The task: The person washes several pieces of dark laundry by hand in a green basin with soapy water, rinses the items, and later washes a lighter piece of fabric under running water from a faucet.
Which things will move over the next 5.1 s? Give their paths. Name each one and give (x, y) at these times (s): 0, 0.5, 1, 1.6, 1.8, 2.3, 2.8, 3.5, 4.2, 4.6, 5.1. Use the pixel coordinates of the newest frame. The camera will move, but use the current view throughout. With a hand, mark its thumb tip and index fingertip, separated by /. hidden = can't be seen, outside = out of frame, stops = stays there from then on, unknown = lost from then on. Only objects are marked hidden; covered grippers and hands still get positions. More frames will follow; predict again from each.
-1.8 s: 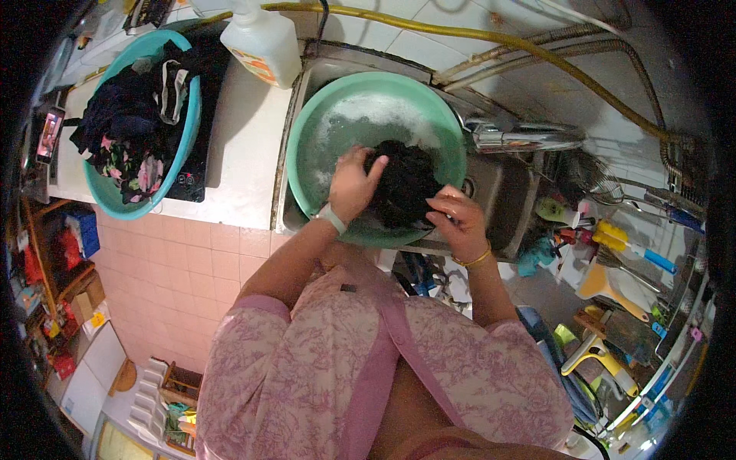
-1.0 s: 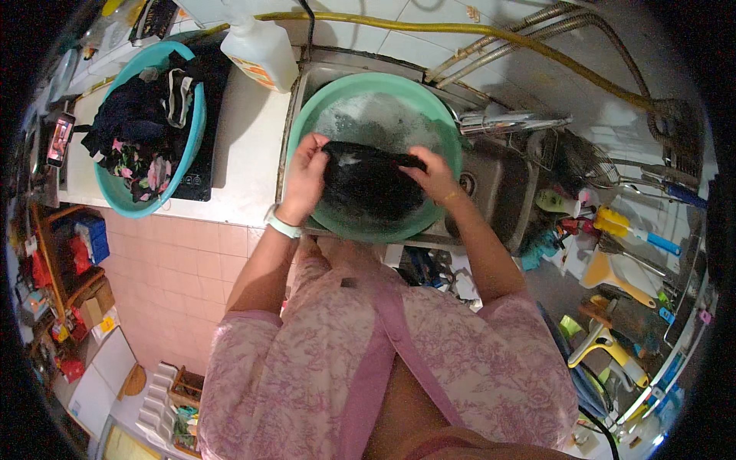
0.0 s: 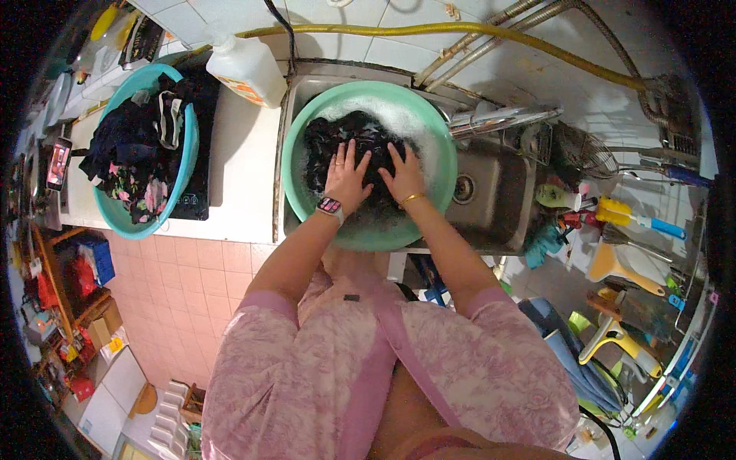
black garment: (359, 155) (357, 162) (363, 169) (392, 155) (376, 162) (354, 160) (382, 176) (409, 145) (382, 165) (369, 179) (354, 172)
left hand: (369, 185)/(369, 152) (370, 164)/(364, 160) (316, 124)/(317, 124) (297, 84)/(318, 86) (322, 123)/(321, 116) (346, 164)/(354, 145) (366, 170)/(365, 156) (361, 139)/(364, 122) (338, 134)/(356, 124) (341, 175)/(353, 158) (345, 144)/(358, 138)
right hand: (384, 168)/(395, 146) (381, 181)/(403, 165) (411, 175)/(413, 157) (464, 170)/(465, 152) (422, 173)/(426, 159) (365, 174)/(374, 156) (358, 175)/(365, 147) (487, 188)/(497, 137) (418, 179)/(379, 165) (390, 169)/(369, 156) (370, 163)/(349, 160)

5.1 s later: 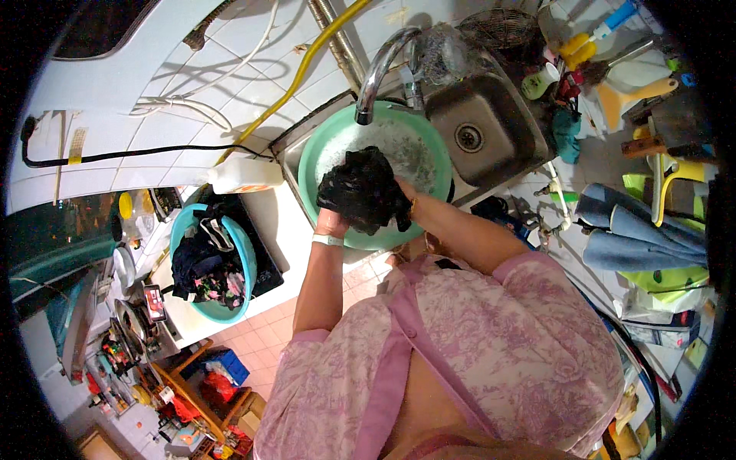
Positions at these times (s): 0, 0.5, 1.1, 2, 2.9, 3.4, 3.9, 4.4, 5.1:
black garment: (363, 190) (384, 198) (232, 245) (214, 255) stops
green plastic basin: (374, 175) (374, 175) (374, 175) (376, 175) (374, 174) (371, 174) (364, 179) (356, 190) (345, 212)
left hand: (342, 175)/(353, 164) (363, 178)/(380, 171) (218, 253)/(225, 234) (237, 277)/(223, 245) (308, 190)/(293, 187) (307, 173)/(292, 164) (290, 167)/(277, 164) (275, 179)/(262, 182) (261, 199)/(248, 201)
right hand: (378, 174)/(362, 182) (396, 176)/(386, 185) (413, 177)/(412, 182) (435, 190)/(435, 188) (433, 162)/(447, 155) (429, 164)/(441, 159) (426, 167)/(436, 167) (418, 174)/(429, 176) (406, 193)/(417, 196)

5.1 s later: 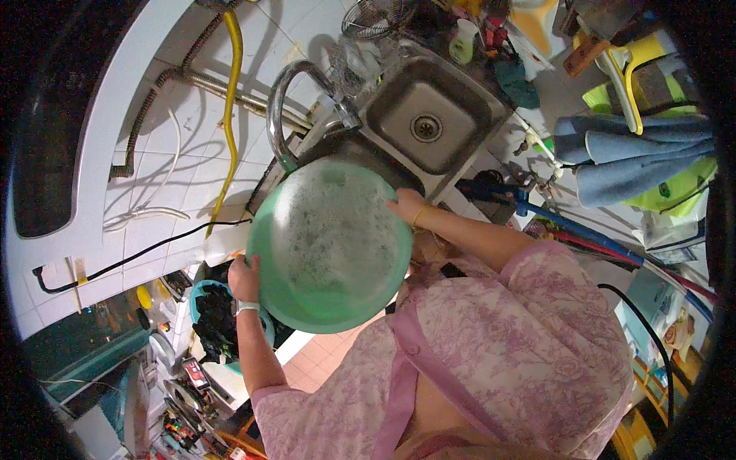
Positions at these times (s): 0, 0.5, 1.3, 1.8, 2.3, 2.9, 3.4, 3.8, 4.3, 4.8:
green plastic basin: (330, 246) (326, 253) (322, 259) (320, 254) (319, 248) (348, 213) (361, 219) (369, 218) (373, 223) (373, 223)
left hand: (256, 259)/(246, 264) (251, 259)/(241, 261) (237, 253)/(233, 250) (217, 207)/(224, 195) (210, 242)/(221, 229) (303, 268)/(308, 267) (312, 274)/(318, 274) (319, 277)/(323, 275) (330, 280)/(335, 278) (328, 281)/(331, 274)
right hand: (384, 206)/(397, 205) (380, 216)/(395, 215) (385, 220)/(394, 222) (399, 232)/(393, 243) (382, 210)/(387, 221) (343, 141)/(345, 133) (350, 160)/(349, 164) (310, 167)/(310, 171) (338, 177)/(339, 181) (404, 203)/(411, 204)

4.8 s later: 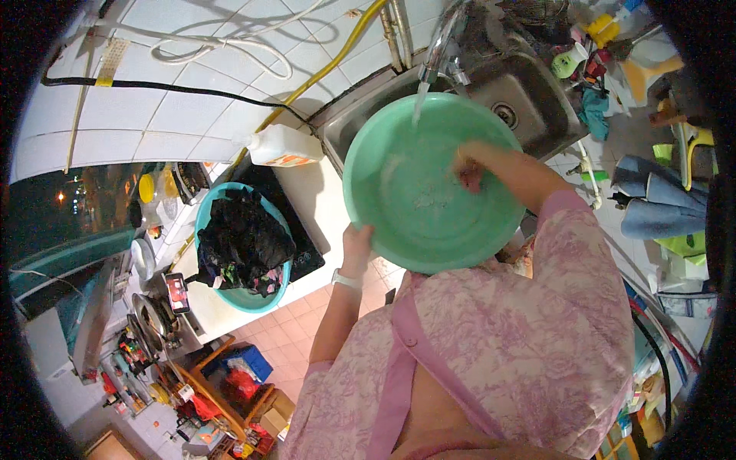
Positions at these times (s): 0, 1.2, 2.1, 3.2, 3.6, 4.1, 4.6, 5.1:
green plastic basin: (434, 183) (431, 184) (373, 175) (385, 193) (409, 155) (459, 156) (477, 163) (476, 185)
left hand: (370, 225)/(372, 219) (364, 227)/(366, 222) (325, 233)/(317, 220) (339, 269)/(325, 257) (352, 232)/(340, 219) (378, 172)/(383, 167) (430, 181)/(435, 179) (425, 187)/(430, 188)
right hand: (456, 178)/(461, 182) (403, 232)/(406, 227) (450, 166)/(451, 154) (452, 152)/(451, 142) (495, 137)/(492, 128) (524, 178)/(528, 170) (451, 159)/(446, 144) (518, 177)/(499, 166)

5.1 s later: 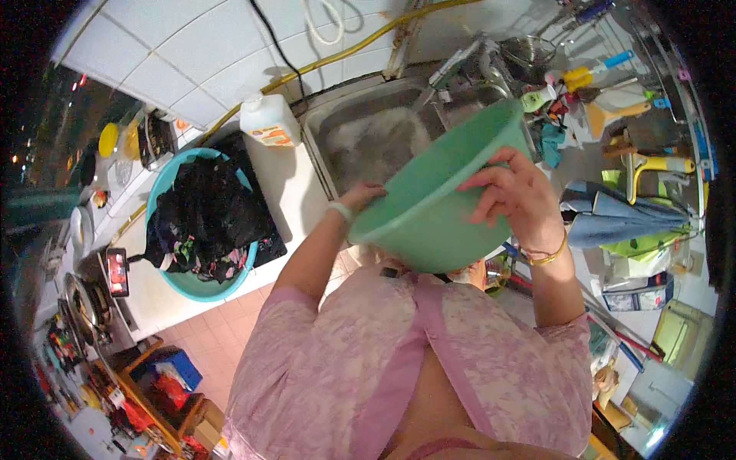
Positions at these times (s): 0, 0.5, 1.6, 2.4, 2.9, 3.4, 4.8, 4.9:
green plastic basin: (443, 190) (387, 164) (368, 138) (338, 139) (331, 146) (337, 153) (465, 170) (468, 169)
left hand: (384, 193)/(387, 194) (315, 183)/(305, 170) (309, 203)/(297, 191) (336, 224)/(325, 215) (333, 228)/(324, 222) (338, 238)/(330, 229) (406, 232)/(407, 220) (410, 233)/(411, 222)
right hand: (505, 171)/(484, 164) (468, 192)/(466, 190) (450, 163)/(463, 149) (408, 196)/(399, 179) (410, 198)/(394, 189) (358, 172)/(360, 171) (526, 158)/(531, 129) (527, 156)/(531, 125)

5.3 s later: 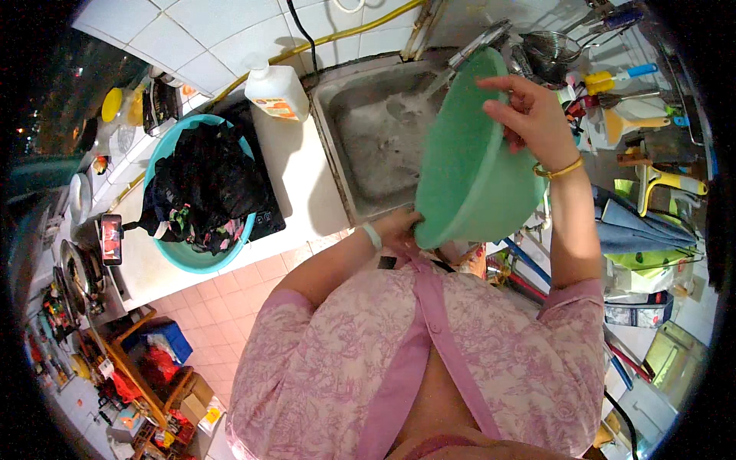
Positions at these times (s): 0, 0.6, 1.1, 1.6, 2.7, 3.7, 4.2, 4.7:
black garment: (212, 176) (212, 176) (212, 176) (212, 176) (212, 176) (208, 166) (210, 157) (215, 155)
green plastic basin: (477, 155) (478, 184) (412, 141) (398, 132) stops
bundle of dark and floral clothes: (198, 227) (198, 227) (198, 227) (198, 227) (198, 227) (189, 217) (191, 212) (198, 211)
left hand: (423, 218)/(430, 222) (400, 221)/(402, 210) (349, 170)/(322, 146) (335, 168)/(308, 148) (323, 278)/(297, 282) (266, 227)/(242, 228) (188, 203)/(158, 208) (193, 201)/(169, 206)
right hand: (490, 109)/(484, 91) (556, 162)/(553, 159) (480, 173)/(480, 169) (457, 167)/(455, 164) (457, 158)/(450, 152) (265, 199)/(220, 163) (265, 185)/(215, 164) (272, 184)/(228, 167)

